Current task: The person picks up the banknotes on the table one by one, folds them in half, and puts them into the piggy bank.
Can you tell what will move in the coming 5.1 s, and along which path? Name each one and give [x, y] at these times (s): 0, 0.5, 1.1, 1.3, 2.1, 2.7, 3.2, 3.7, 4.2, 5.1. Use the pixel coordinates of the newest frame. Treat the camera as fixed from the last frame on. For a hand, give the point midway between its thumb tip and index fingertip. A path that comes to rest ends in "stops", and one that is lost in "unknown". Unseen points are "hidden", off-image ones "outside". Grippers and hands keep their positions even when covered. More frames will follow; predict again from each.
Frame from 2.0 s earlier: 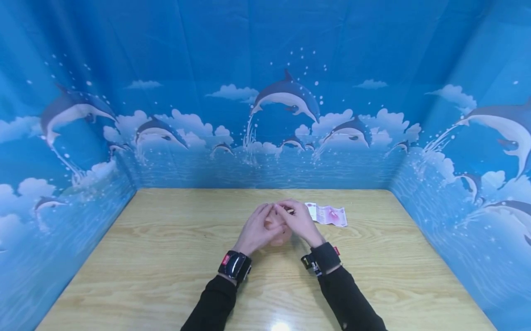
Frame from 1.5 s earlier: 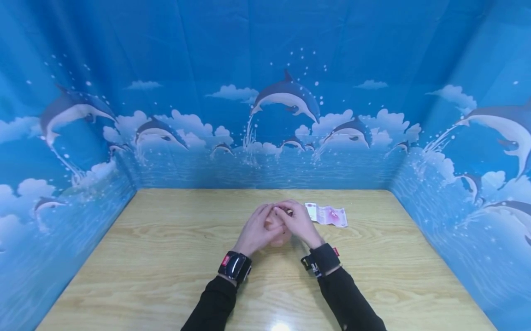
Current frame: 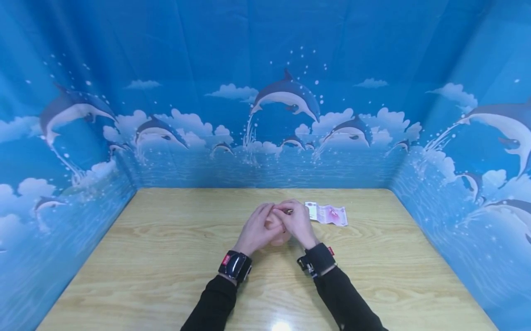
right hand: [273, 210] [273, 209] [273, 210] [273, 211] [278, 208] [292, 213] [304, 212] [318, 211] [320, 214] [319, 217]

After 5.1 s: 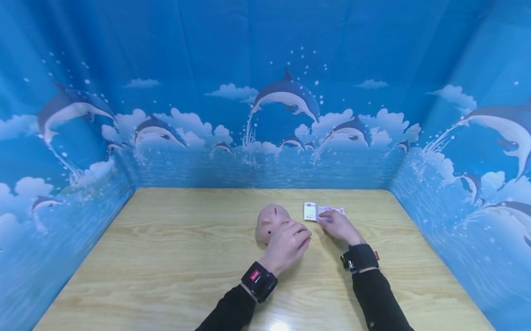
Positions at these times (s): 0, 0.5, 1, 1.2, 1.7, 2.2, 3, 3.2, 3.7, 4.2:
pink banknote: [323, 212] [323, 213] [322, 220] [321, 221] [321, 225] [321, 226] [322, 224] [324, 219] stops
left hand: [309, 238] [315, 243] [316, 245] [316, 246] [318, 246] [317, 246] [315, 237] [313, 231] [307, 220] [314, 213]
right hand: [318, 218] [315, 224] [317, 227] [318, 228] [325, 220] [324, 226] [330, 217] [330, 216] [331, 214] [319, 208]

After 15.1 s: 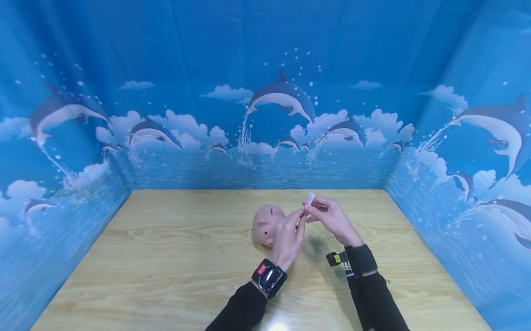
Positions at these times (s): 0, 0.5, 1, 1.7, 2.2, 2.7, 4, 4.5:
pink banknote: [309, 203] [306, 203] [301, 205] [297, 206] [295, 206] [290, 206] [277, 202] [276, 201]
left hand: [305, 215] [301, 214] [296, 216] [285, 217] [271, 213] [272, 216] stops
right hand: [302, 205] [300, 207] [294, 208] [292, 208] [290, 208] [285, 208] [272, 203] [271, 204]

